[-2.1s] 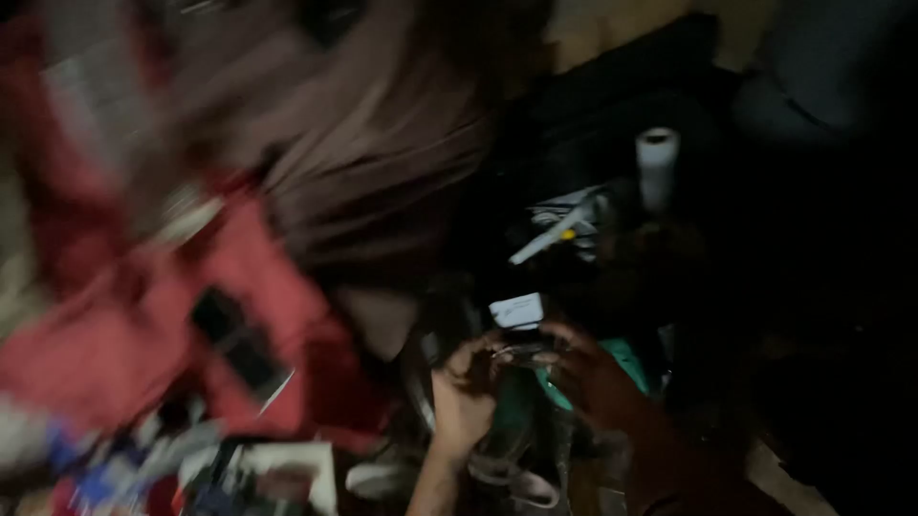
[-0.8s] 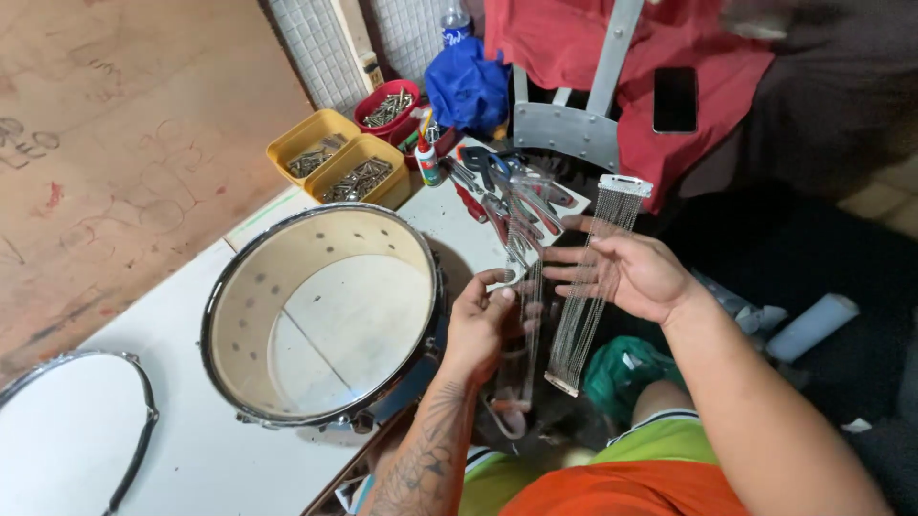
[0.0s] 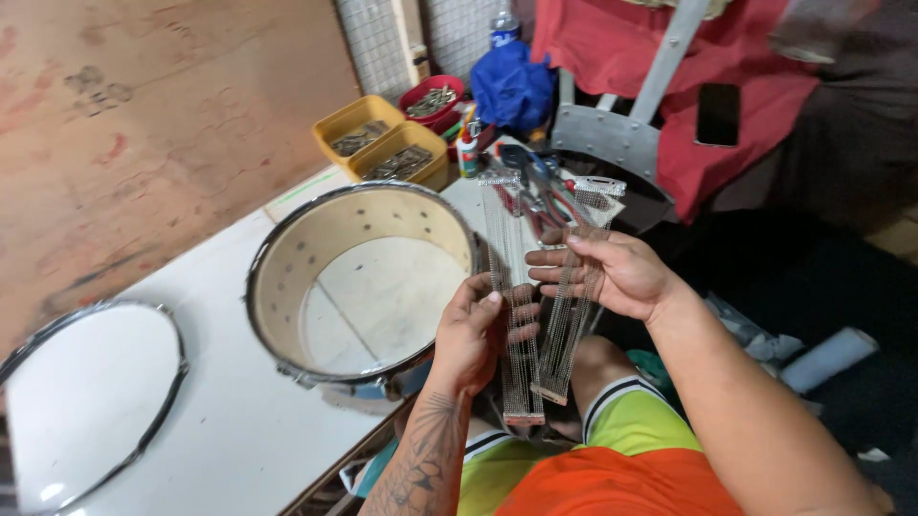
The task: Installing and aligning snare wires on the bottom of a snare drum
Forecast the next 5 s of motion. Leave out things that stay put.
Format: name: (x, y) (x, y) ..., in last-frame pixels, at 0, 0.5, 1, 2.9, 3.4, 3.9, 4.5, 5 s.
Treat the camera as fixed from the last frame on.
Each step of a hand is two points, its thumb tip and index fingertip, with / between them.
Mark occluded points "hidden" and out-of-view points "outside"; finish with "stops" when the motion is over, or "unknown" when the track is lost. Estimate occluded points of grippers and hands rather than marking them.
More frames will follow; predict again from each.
blue snare drum: (364, 287) (364, 287) (364, 287) (364, 287) (364, 287) (364, 287) (364, 287) (384, 284)
set of metal snare wires: (512, 298) (452, 332) (445, 336) hidden hidden (544, 261) (415, 267) (372, 264)
set of metal snare wires: (575, 288) (514, 315) (512, 307) outside outside outside hidden hidden
left hand: (497, 297)/(498, 280) (444, 322)/(441, 303) (435, 333)/(429, 313) unknown
right hand: (570, 242)/(543, 241) (503, 259)/(479, 263) (507, 245)/(470, 265) outside (823, 47)/(815, 22) (816, 51)/(828, 23) (500, 316)/(485, 302) (451, 327)/(441, 305)

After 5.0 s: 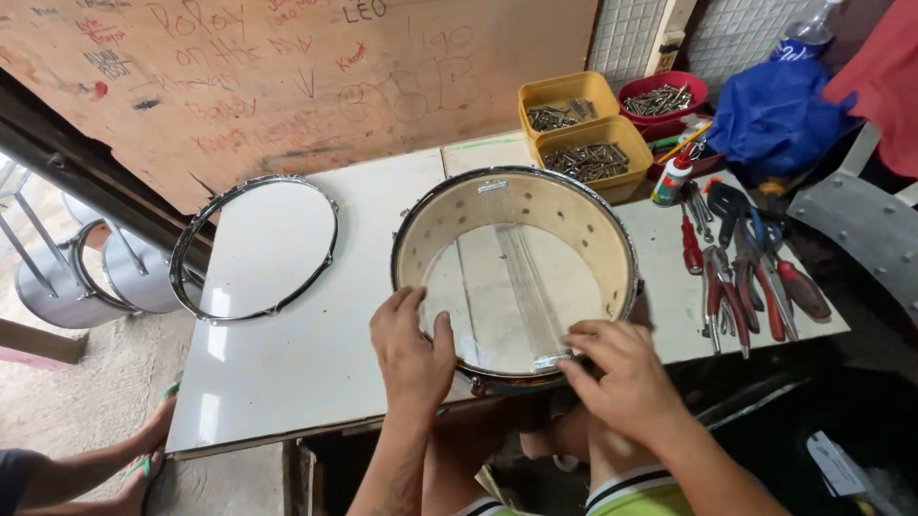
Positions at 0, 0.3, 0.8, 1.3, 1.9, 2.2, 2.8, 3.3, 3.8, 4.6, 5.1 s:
set of metal snare wires: (522, 275) (522, 275) (522, 275) (522, 275) (514, 261) (494, 277) (531, 261) stops
left hand: (440, 316)/(422, 290) (444, 341)/(396, 312) (401, 290)/(391, 243) (483, 342)/(448, 321) (466, 327)/(479, 321) (522, 367)/(540, 331) (543, 356)/(559, 327) (502, 339)/(520, 324) (548, 367)/(539, 346) (534, 352)/(532, 334) (521, 336)/(524, 322)
right hand: (561, 366)/(562, 339) (607, 327)/(609, 309) (565, 376)/(556, 359) (624, 352)/(621, 336) (663, 387)/(657, 366) (654, 389)/(647, 366) (600, 354)/(593, 343) (571, 364)/(568, 345) (566, 377)/(558, 339) (549, 344)/(554, 339) (696, 326)/(722, 329)

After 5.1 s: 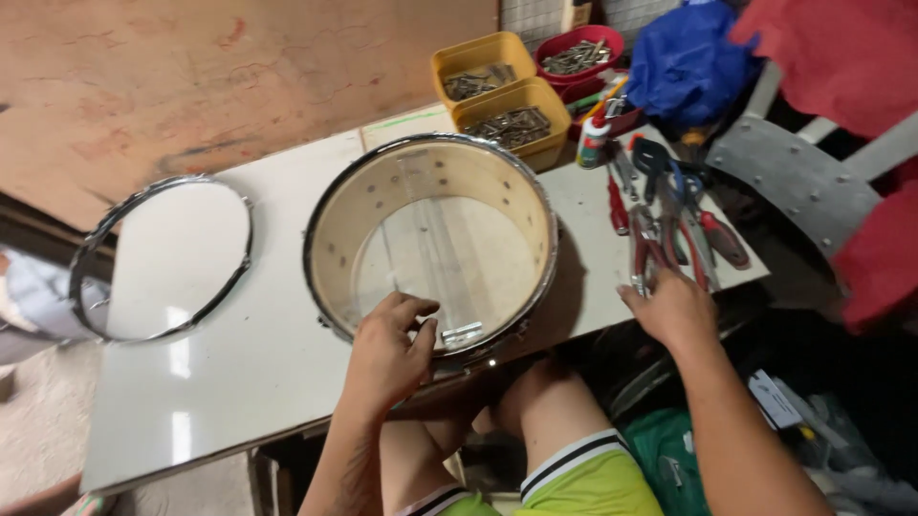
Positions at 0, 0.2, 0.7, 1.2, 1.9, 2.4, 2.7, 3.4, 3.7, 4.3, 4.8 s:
set of metal snare wires: (435, 245) (435, 245) (435, 245) (434, 247) (430, 237) (439, 262) (441, 272) (440, 282) stops
left hand: (433, 323)/(438, 308) (411, 308)/(419, 290) (447, 352)/(444, 328) (440, 345)/(443, 319) (436, 313)/(434, 307) (448, 344)/(440, 333) (456, 357)/(443, 349) (486, 394)/(447, 363) (475, 383)/(448, 373) (441, 372)/(443, 362) (447, 386)/(449, 359)
right hand: (623, 289)/(649, 288) (631, 306)/(654, 304) (496, 339)/(491, 321) (477, 339)/(473, 319) (469, 304)/(462, 299) (487, 337)/(491, 318) (493, 347)/(491, 326) (495, 362)/(498, 345) (496, 368)/(502, 351) (488, 359)/(493, 345) (486, 357)/(490, 341)

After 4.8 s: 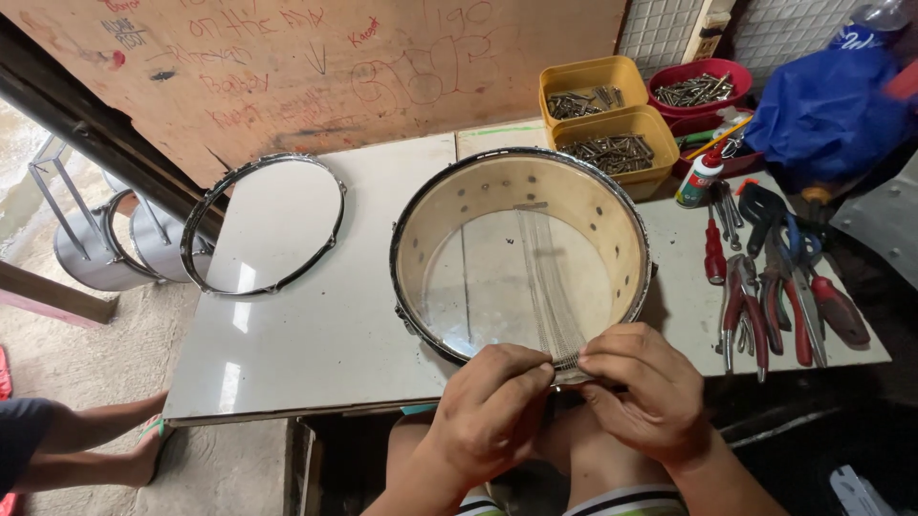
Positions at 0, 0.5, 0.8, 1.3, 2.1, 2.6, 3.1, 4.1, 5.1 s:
set of metal snare wires: (546, 291) (541, 290) (532, 282) (515, 250) (517, 249) (516, 250) (513, 252) (531, 256) (534, 280)
left hand: (544, 398)/(548, 372) (540, 397)/(545, 374) (522, 373)/(527, 355) (491, 345)/(502, 320) (537, 378)/(536, 334) (521, 348)/(507, 333) (514, 354)/(511, 333) (529, 303)/(536, 296) (527, 331)/(538, 338)
right hand: (578, 378)/(583, 363) (570, 377)/(576, 366) (555, 350)/(559, 350) (575, 368)/(576, 340) (547, 401)/(549, 334) (548, 348)/(565, 322) (544, 344)/(544, 321) (568, 302)/(567, 294) (561, 338)/(553, 345)

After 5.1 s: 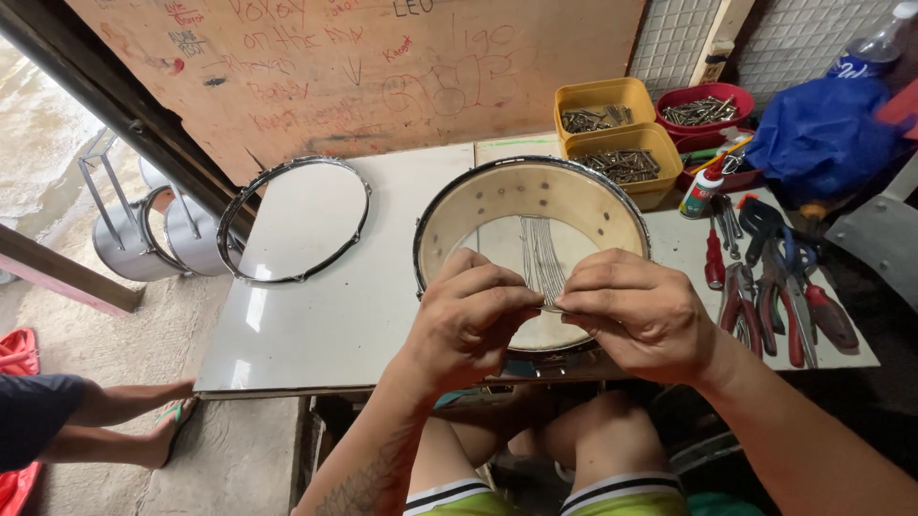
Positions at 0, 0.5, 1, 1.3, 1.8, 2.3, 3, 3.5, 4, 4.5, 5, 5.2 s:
set of metal snare wires: (541, 258) (548, 264) (531, 248) (526, 245) (528, 259) stops
left hand: (533, 300)/(542, 305) (535, 312)/(538, 321) (520, 344)/(535, 325) (504, 321)/(519, 299) (509, 199)/(506, 177) (523, 180)/(495, 176) (526, 176)/(492, 169) (524, 176)/(492, 169) (526, 176)/(491, 168) (524, 174)/(491, 168) (523, 176)/(493, 168) (523, 175)/(498, 177)
right hand: (562, 307)/(555, 312) (581, 312)/(575, 298) (582, 361)/(581, 342) (538, 374)/(545, 319) (518, 391)/(539, 330) (508, 397)/(532, 333) (506, 380)/(530, 337) stops

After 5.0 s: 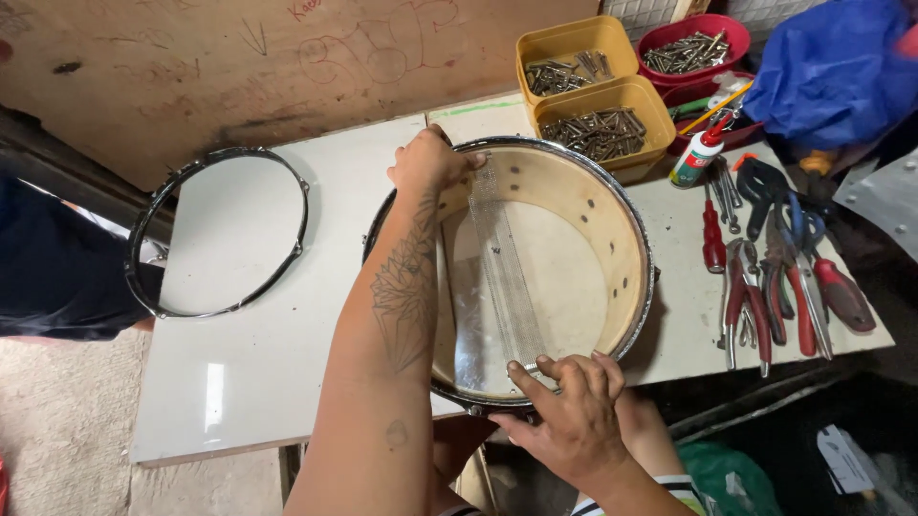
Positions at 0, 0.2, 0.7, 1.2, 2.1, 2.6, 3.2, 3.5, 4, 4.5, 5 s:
blue snare drum: (509, 275) (509, 275) (509, 275) (509, 275) (519, 272) (509, 274) (500, 272) (506, 277) (502, 278) (514, 294) (514, 294)
left hand: (486, 161)/(448, 152) (486, 160)/(455, 164) (490, 157)/(462, 164) (434, 130)/(414, 134) (420, 253)/(389, 245) (410, 257)/(383, 241) (409, 263)/(373, 245) (417, 261)/(383, 240) (414, 261)/(383, 242) (473, 285)/(440, 271) (476, 306)/(443, 304)
right hand: (489, 417)/(512, 372) (486, 423)/(514, 370) (498, 414)/(517, 366) (511, 422)/(522, 365) outside outside outside outside unknown

